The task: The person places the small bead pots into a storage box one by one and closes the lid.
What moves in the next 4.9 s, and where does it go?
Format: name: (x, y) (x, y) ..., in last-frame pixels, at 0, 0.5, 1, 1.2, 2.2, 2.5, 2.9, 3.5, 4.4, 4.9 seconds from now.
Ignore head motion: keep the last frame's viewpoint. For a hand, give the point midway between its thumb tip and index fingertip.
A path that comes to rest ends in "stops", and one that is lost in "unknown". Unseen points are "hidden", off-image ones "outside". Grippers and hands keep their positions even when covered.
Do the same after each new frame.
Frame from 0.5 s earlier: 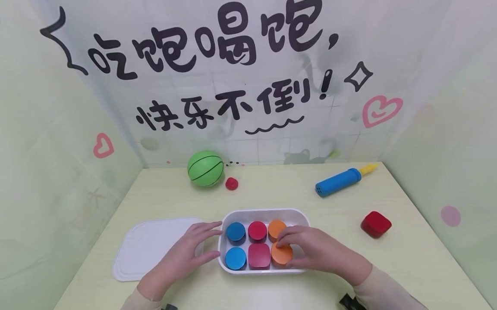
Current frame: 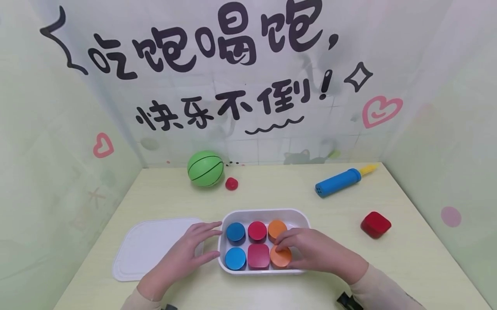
square red bead pot: (376, 225) (376, 225) (376, 225) (376, 225) (375, 225) (375, 224) (375, 224) (374, 224) (331, 219) (306, 227)
right hand: (280, 263) (281, 263) (298, 250) (311, 244) (366, 227) (377, 225) (380, 228) (379, 228) (336, 226) (312, 234)

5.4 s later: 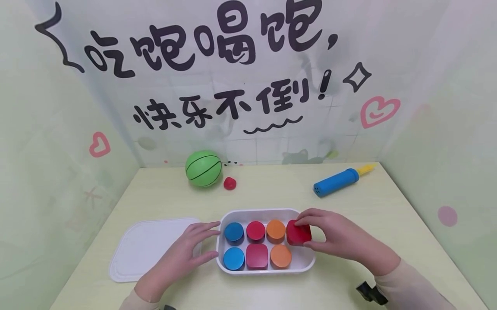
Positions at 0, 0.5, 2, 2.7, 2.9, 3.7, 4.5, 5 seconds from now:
left hand: (221, 245) (220, 245) (221, 245) (221, 246) (221, 245) (169, 230) (124, 238) (121, 243)
right hand: (301, 240) (299, 244) (304, 238) (310, 237) stops

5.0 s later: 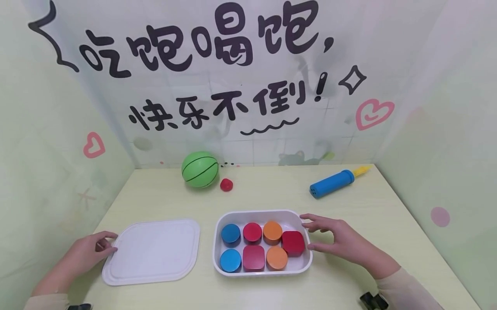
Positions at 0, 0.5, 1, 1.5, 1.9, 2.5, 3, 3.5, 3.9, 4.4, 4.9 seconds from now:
white storage box lid: (152, 251) (152, 252) (153, 242) (158, 229) (185, 223) (238, 240) (256, 242) (260, 244) (264, 244) (263, 220) (262, 236)
left hand: (115, 245) (114, 242) (113, 227) (114, 217) (139, 212) (189, 220) (205, 223) (208, 226) (206, 233) (209, 234) (214, 234)
right hand: (306, 234) (305, 234) (305, 234) (305, 234) (305, 235) (305, 234) (310, 233) (316, 239) (320, 235) (322, 226) (308, 235)

